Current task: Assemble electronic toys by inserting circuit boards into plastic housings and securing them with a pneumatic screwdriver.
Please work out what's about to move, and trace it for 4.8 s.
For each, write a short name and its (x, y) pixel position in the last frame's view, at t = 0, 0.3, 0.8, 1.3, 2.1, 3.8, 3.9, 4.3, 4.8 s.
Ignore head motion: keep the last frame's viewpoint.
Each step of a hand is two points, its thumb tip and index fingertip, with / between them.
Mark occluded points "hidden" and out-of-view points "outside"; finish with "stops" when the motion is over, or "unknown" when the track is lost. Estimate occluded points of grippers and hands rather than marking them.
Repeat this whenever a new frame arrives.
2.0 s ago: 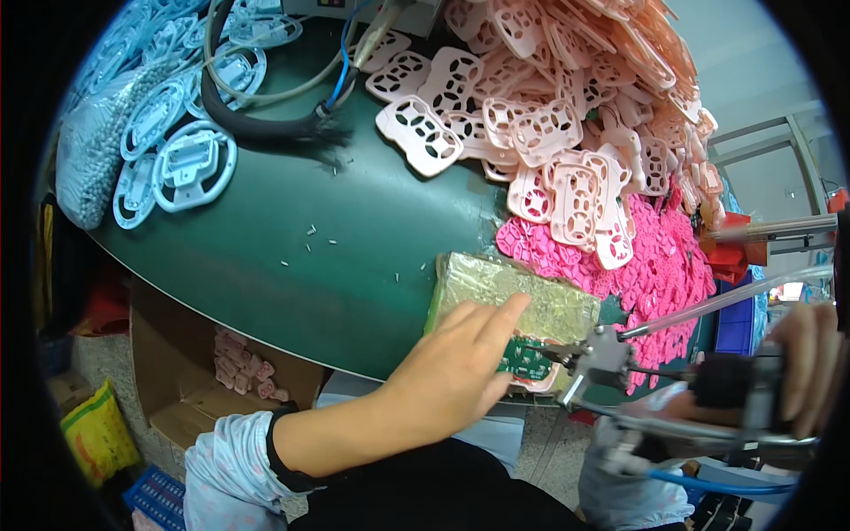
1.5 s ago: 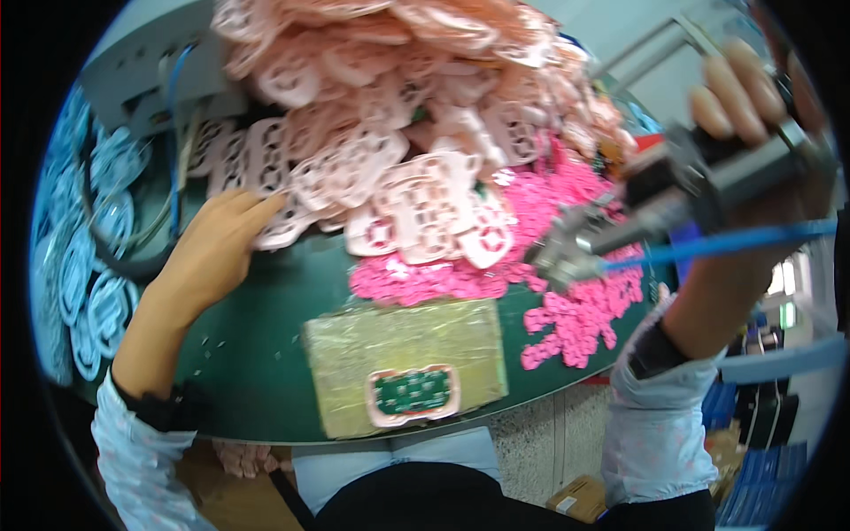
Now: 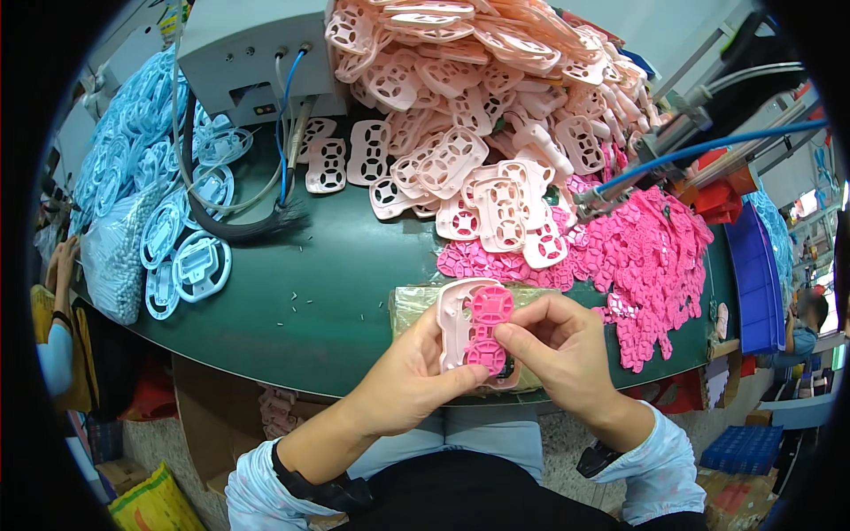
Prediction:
pale pink housing with green circuit board: (497, 380) (497, 380) (497, 380) (497, 380) (497, 380) (441, 347) (440, 348) (465, 362) (465, 372)
pale pink perforated front cover: (461, 325) (471, 335) (488, 330) (490, 356) (542, 315) (453, 352) (450, 351) (467, 365) (471, 371)
bright pink button pad: (487, 328) (481, 336) (497, 335) (494, 364) (533, 313) (459, 354) (457, 352) (449, 352) (439, 352)
left hand: (492, 371)/(486, 295) (479, 365)/(484, 311) (474, 345)/(474, 316) (475, 381)/(486, 351) (482, 368)/(472, 301) (455, 373)/(442, 296) (454, 375)/(443, 296) (455, 386)/(441, 296) (459, 382)/(437, 289)
right hand: (495, 335)/(503, 324) (491, 325)/(502, 314) (528, 299)/(550, 260) (519, 364)/(511, 343) (569, 327)/(527, 284) (461, 377)/(475, 325) (466, 376)/(476, 323) (479, 278)/(448, 298) (501, 262)/(475, 306)

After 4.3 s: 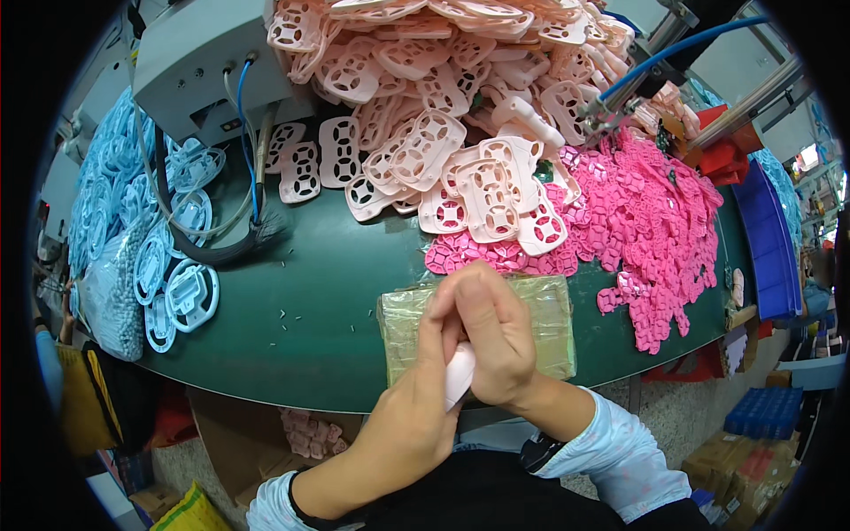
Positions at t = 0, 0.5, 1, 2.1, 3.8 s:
pale pink housing with green circuit board: (457, 374) (460, 383) (406, 380) (446, 366) (486, 340)
pale pink perforated front cover: (461, 376) (467, 379) (414, 364) (451, 376) (491, 341)
bright pink button pad: (443, 360) (432, 363) (419, 365) (454, 383) hidden
left hand: (456, 393)/(427, 302) (461, 386)/(423, 293) (436, 385)/(418, 307) (461, 393)/(454, 338) (516, 361)/(520, 323)
right hand: (463, 280)/(432, 305) (489, 258)/(465, 309) (503, 309)/(484, 308) (475, 369)/(464, 326) unknown

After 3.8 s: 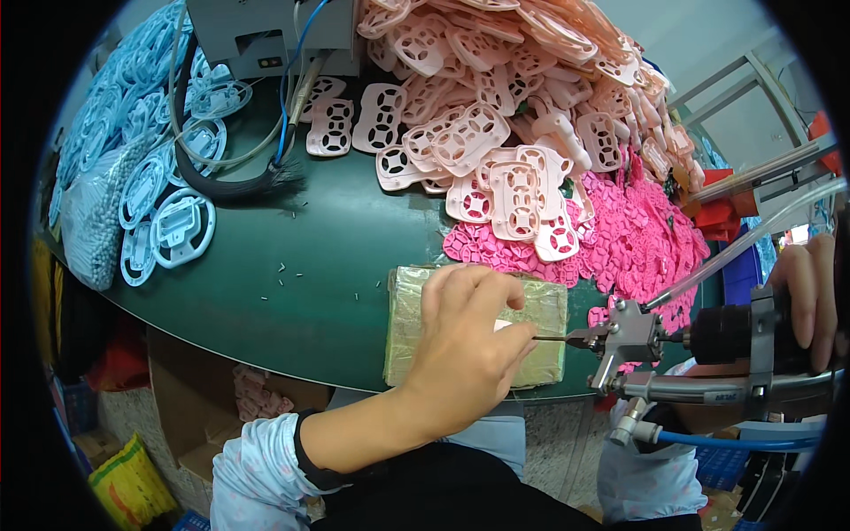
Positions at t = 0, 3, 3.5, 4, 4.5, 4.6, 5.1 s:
black pneumatic screwdriver: hidden hidden (421, 428) (760, 219) (767, 178) (780, 165) (775, 154)
pale pink housing with green circuit board: (502, 329) (476, 336) (472, 333) (489, 357) hidden hidden hidden
pale pink perforated front cover: (503, 332) (475, 342) (471, 339) (490, 373) hidden hidden hidden
left hand: (522, 355)/(536, 318) (535, 408)/(531, 348) (517, 395)/(526, 339) (462, 395)/(485, 338) (326, 340)/(327, 289) (356, 333)/(357, 292) (570, 244)/(566, 239)

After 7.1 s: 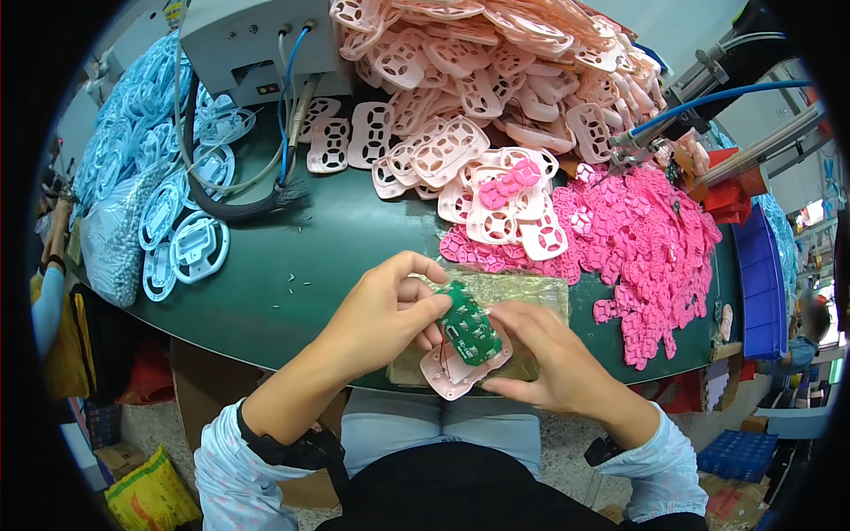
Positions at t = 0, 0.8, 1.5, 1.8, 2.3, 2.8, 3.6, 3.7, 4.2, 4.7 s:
pale pink back housing: (462, 364) (464, 330) (472, 356) (465, 362) (474, 348) stops
green circuit board: (467, 323) (434, 376) (456, 321) (466, 334) (472, 353) (474, 401) (490, 412) (490, 411) (491, 409) (474, 358)
left hand: (448, 304)/(446, 287) (409, 385)/(420, 370) (442, 340)/(441, 330) (440, 348)/(444, 323) (439, 359)/(468, 344) (444, 388)/(464, 377) (459, 400)/(470, 387) (456, 399)/(469, 387) (456, 397)/(471, 383) (452, 387)/(478, 334)
right hand: (496, 379)/(492, 311) (500, 314)/(473, 279) (476, 378)/(483, 336) (478, 372)/(479, 358) (505, 361)/(502, 352) (505, 359)/(502, 345) (523, 393)/(507, 352) (515, 394)/(507, 355) (505, 401)/(509, 364) (510, 363)/(500, 345)

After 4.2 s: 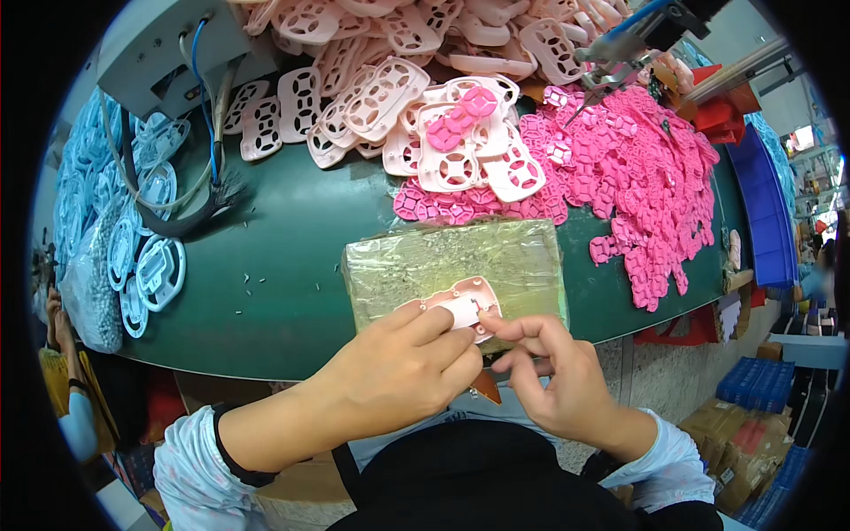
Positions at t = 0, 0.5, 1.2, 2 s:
green circuit board: (485, 385) (453, 331) (450, 321) (450, 315)
left hand: (443, 376)/(456, 358) (436, 366)/(450, 304) (433, 369)/(447, 332) (437, 366)/(451, 332)
right hand: (501, 372)/(499, 329) (497, 330)/(480, 313) (489, 334)/(468, 310) (493, 312)/(482, 291)

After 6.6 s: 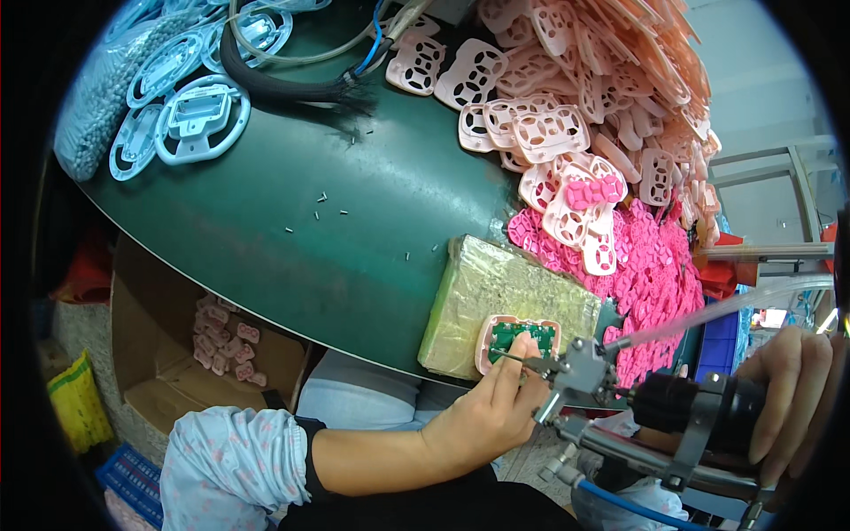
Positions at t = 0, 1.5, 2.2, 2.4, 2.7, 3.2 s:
black pneumatic screwdriver: (691, 409) (785, 224) stops
pale pink back housing: (518, 345) (556, 363) stops
green circuit board: (519, 341) (487, 331) (487, 331) (487, 331) hidden hidden
pale pink perforated front cover: (416, 64) (373, 96) (414, 201) (521, 265) (649, 333) (613, 320)
bright pink button pad: hidden (612, 375) (632, 361) (633, 365) (641, 350) (538, 298)
left hand: (512, 397)/(510, 379) (344, 112)/(340, 86) (359, 216)/(368, 171) (443, 286)/(429, 214) (534, 270)/(533, 274) (538, 344)/(537, 293)

